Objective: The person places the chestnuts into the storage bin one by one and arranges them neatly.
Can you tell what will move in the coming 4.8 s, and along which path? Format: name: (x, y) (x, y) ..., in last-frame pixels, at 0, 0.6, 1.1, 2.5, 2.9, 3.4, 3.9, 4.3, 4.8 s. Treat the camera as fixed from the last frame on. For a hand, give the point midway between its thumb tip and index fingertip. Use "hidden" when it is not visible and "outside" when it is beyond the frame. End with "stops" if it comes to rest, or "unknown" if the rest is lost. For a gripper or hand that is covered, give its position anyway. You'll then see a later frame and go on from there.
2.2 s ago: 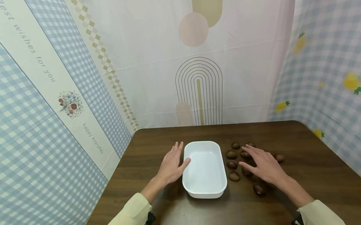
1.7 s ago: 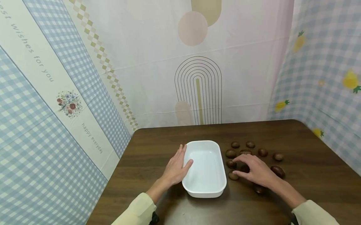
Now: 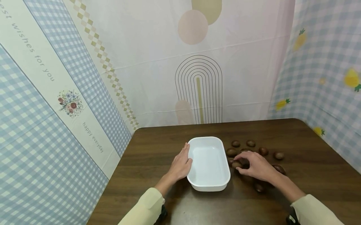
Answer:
light brown chestnut: (237, 165) (231, 149) (219, 149) (199, 168) (198, 175) (197, 179) stops
right hand: (237, 164) (231, 149) (219, 150) (200, 168) (199, 175) (197, 179) (197, 178) (198, 165) (217, 144)

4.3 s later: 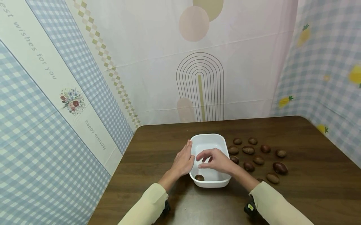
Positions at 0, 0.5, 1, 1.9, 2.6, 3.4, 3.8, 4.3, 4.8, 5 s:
dark brown chestnut: (234, 160) (234, 160) (234, 160) (234, 160) (234, 159) (235, 158) (236, 155) (238, 147) (233, 142) (228, 143)
right hand: (199, 163) (218, 141) (234, 143) (234, 156) (233, 159) (234, 158) (237, 155) (238, 147) (233, 142) (229, 142)

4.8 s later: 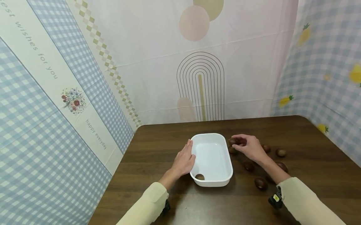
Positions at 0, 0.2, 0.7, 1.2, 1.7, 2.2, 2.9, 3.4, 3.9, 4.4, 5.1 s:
dark brown chestnut: (234, 141) (228, 142) (219, 144) (210, 147) (200, 170) (200, 170) (201, 168) (199, 170) stops
right hand: (234, 142) (230, 141) (220, 143) (211, 146) (206, 152) (204, 164) (204, 167) (202, 169) (204, 172) (203, 167) (225, 133)

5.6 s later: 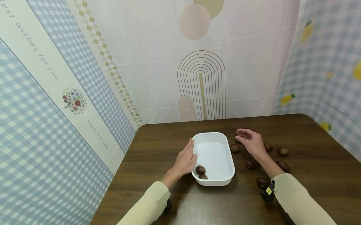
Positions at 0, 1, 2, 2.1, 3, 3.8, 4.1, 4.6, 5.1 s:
brown oval chestnut: (235, 149) (235, 149) (235, 148) (235, 147) (234, 136) (220, 137) (216, 139) (211, 143) (204, 147)
right hand: (238, 133) (235, 143) (234, 146) (234, 146) (236, 133) (221, 135) (217, 137) (211, 141) (204, 146)

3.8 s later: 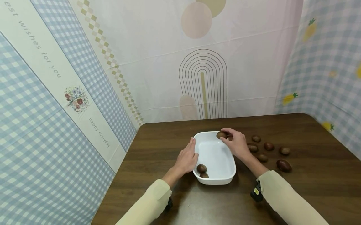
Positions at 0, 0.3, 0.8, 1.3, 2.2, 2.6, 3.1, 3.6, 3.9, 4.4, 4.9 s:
brown oval chestnut: (222, 136) (217, 138) (213, 141) (205, 146) (204, 156) (203, 157) (202, 160) stops
right hand: (222, 134) (218, 136) (213, 140) (206, 144) (203, 155) (201, 156) (210, 138) (229, 133) (241, 133) (250, 137) (251, 142)

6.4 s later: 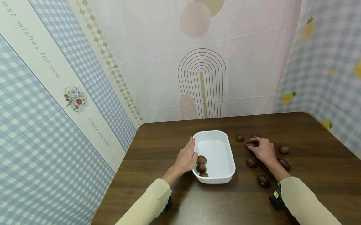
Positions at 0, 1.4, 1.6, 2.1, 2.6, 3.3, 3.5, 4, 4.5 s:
elongated brown chestnut: (250, 146) (246, 138) (243, 137) (236, 136) (228, 136) (215, 140) (211, 141) (206, 146) (204, 148)
right hand: (250, 143) (245, 136) (243, 135) (236, 133) (228, 134) (215, 139) (212, 140) (206, 145) (204, 147)

